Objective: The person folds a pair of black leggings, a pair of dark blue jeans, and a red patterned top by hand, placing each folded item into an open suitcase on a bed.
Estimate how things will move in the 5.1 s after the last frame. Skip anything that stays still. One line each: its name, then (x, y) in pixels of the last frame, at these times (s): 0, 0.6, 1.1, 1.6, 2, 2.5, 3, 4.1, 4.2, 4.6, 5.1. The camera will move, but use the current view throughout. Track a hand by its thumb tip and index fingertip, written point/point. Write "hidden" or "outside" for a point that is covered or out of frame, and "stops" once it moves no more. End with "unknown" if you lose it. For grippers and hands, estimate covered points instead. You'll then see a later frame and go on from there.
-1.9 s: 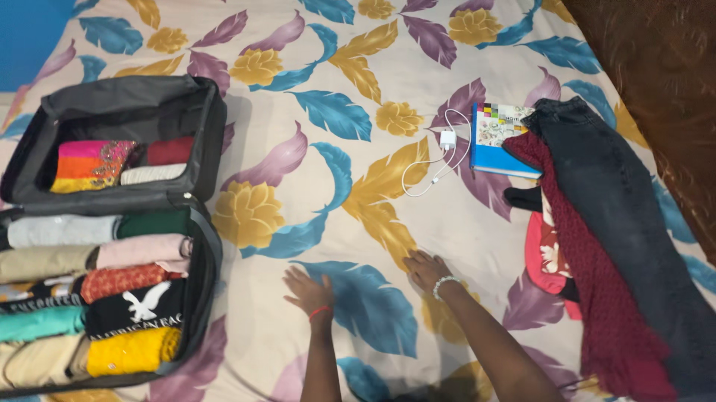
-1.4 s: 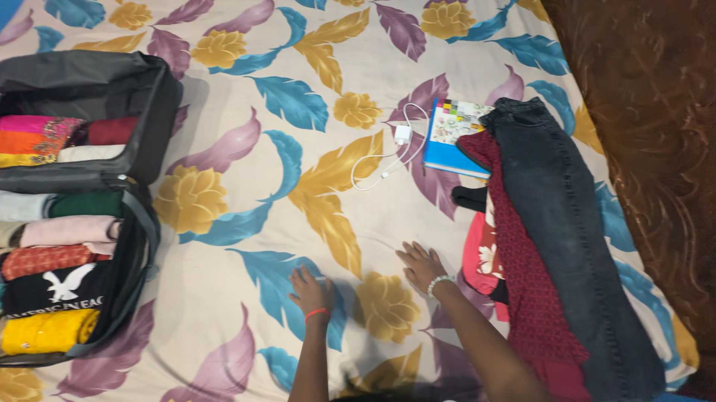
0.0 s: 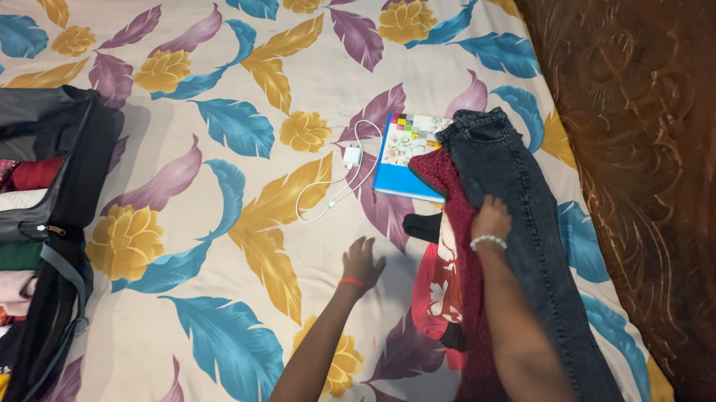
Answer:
dark denim jeans: (524, 240) (538, 268) (493, 320) (419, 310) (314, 274) (227, 273) (192, 259) (190, 287) (190, 287) (190, 287) (190, 295)
left hand: (384, 260)/(371, 238) (418, 241)/(412, 230) (371, 216)/(380, 218) (277, 226)/(273, 216) (160, 239)/(160, 228) (46, 272)/(40, 259) (33, 263)/(28, 241) (154, 258)/(140, 240) (178, 257)/(168, 236) (211, 273)/(209, 246) (187, 274)/(190, 250)
right hand: (481, 213)/(488, 197) (507, 200)/(503, 191) (400, 250)/(400, 240) (363, 299)/(359, 268) (375, 301)/(372, 285) (360, 294)/(363, 279) (386, 266)/(390, 248) (352, 220)/(351, 209) (318, 232)/(315, 226) (309, 265)/(310, 243) (311, 269)/(318, 271)

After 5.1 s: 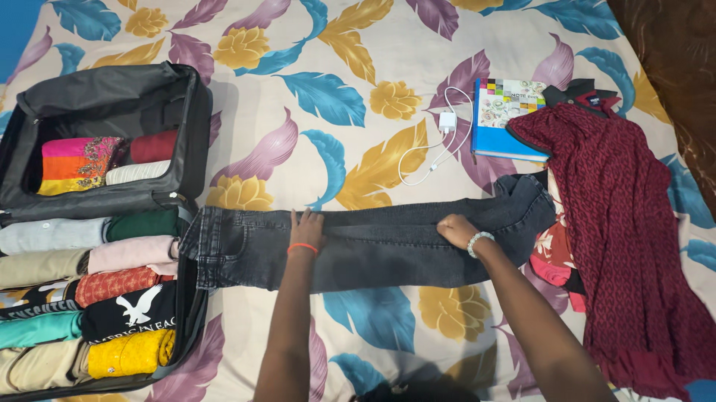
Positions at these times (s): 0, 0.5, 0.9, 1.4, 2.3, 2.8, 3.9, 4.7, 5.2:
dark denim jeans: (375, 243) (374, 256) (374, 264) (378, 266) (365, 216) (368, 172) (383, 270) (407, 253) (399, 253)
left hand: (322, 238)/(321, 217) (315, 271)/(300, 285) (293, 252)/(290, 256) (288, 229)/(279, 211) (261, 198)/(257, 194) (271, 150)/(259, 131) (330, 259)/(335, 229) (281, 260)/(268, 258) (254, 268)/(241, 281)
right hand: (439, 228)/(442, 231) (488, 256)/(495, 247) (501, 247)/(507, 239) (511, 208)/(511, 181) (538, 180)/(533, 184) (528, 141)/(546, 132) (548, 270)/(575, 240) (595, 211)/(618, 206) (512, 249)/(500, 271)

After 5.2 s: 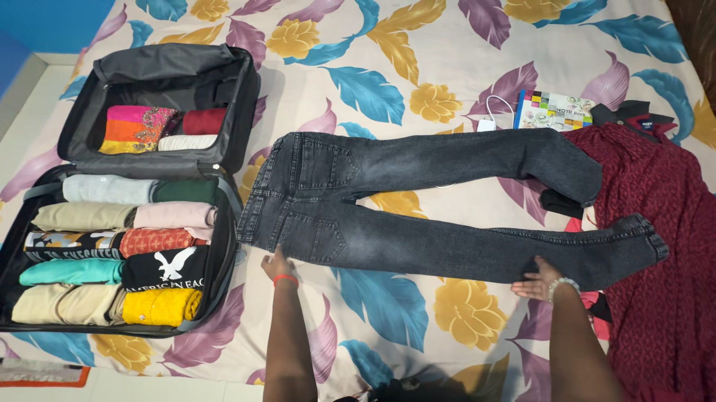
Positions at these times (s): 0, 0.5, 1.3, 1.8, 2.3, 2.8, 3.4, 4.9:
dark denim jeans: (420, 242) (416, 236) (404, 251) (405, 246) (397, 240) (397, 240) (415, 160) (408, 173)
left hand: (278, 241)/(265, 252) (263, 206)/(269, 197) (259, 255)/(222, 255) (308, 221)/(293, 207) (335, 199)/(325, 187) (340, 202)/(333, 192) (344, 199)/(349, 201) (360, 207)/(367, 223)
right hand: (535, 253)/(520, 275) (577, 251)/(568, 256) (593, 235)/(600, 218) (623, 225)/(655, 223) (557, 183)/(564, 178) (535, 179)/(533, 177) (530, 163)/(521, 167) (594, 163)/(620, 154)

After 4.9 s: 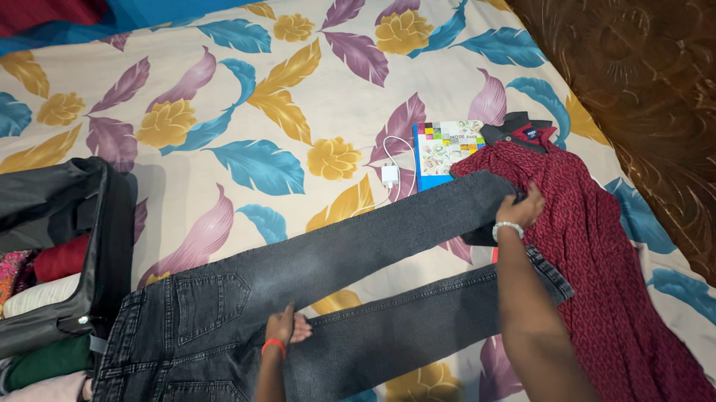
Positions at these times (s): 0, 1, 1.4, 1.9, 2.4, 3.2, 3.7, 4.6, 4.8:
dark denim jeans: (330, 255) (329, 249) (326, 249) (327, 251) (319, 256) (319, 256) (326, 333) (308, 338) (306, 293)
left hand: (290, 303)/(302, 318) (341, 273)/(331, 263) (342, 273)/(330, 262) (341, 275)/(329, 264) (342, 295)/(331, 272) outside outside outside/(131, 387) (91, 376)/(108, 360)
right hand: (511, 196)/(532, 183) (500, 182)/(503, 178) (486, 180)/(496, 194) (504, 169)/(506, 178) (465, 204)/(472, 187) (436, 300)/(438, 291) (452, 309)/(451, 319) (504, 256)/(517, 252) (510, 232)/(511, 235)

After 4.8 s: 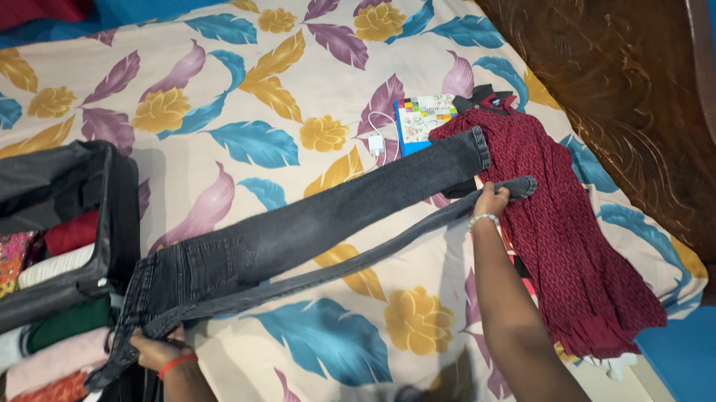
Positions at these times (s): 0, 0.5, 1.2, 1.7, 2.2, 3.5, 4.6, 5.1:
dark denim jeans: (319, 251) (297, 217) (299, 219) (308, 216) (318, 211) (288, 267) (288, 267) (279, 266)
left hand: (134, 327)/(146, 317) (129, 253)/(146, 255) (199, 284)/(189, 291) (195, 279)/(181, 300) (183, 272)/(187, 287) (116, 353)/(109, 341) (256, 272)/(247, 257) (242, 264)/(219, 258)
right hand: (491, 180)/(492, 184) (448, 143)/(446, 150) (427, 173)/(436, 178) (439, 162)/(440, 170) (442, 177)/(445, 183) (428, 196)/(431, 195) (428, 176)/(419, 175) (427, 183)/(437, 188)

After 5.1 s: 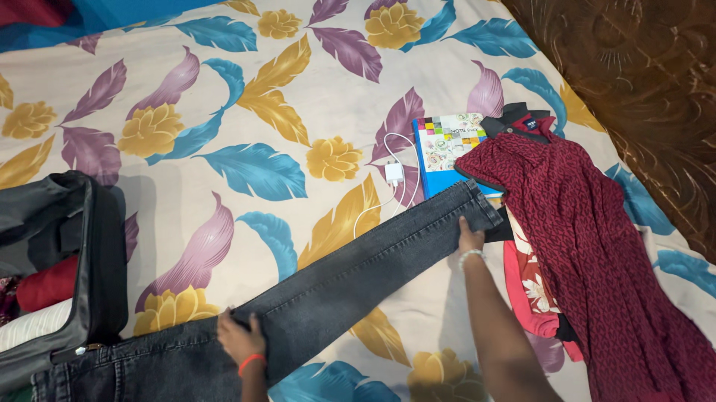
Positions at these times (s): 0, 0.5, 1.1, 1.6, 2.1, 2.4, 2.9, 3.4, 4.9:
dark denim jeans: (296, 315) (304, 307) (302, 309) (310, 300) (319, 310) (354, 297) (356, 295) (352, 306) (338, 319)
left hand: (255, 311)/(228, 305) (307, 308)/(291, 288) (308, 316)/(291, 295) (318, 346)/(300, 329) outside (215, 380)/(202, 370) (196, 383)/(189, 361) (150, 399)/(161, 378) (370, 298)/(378, 290)
right hand: (464, 215)/(475, 219) (449, 226)/(484, 211) (478, 217)/(483, 216) (461, 233)/(457, 231) (465, 222)/(455, 217) (523, 236)/(508, 223) (540, 237)/(528, 218) (543, 246)/(530, 236) (451, 283)/(444, 259)

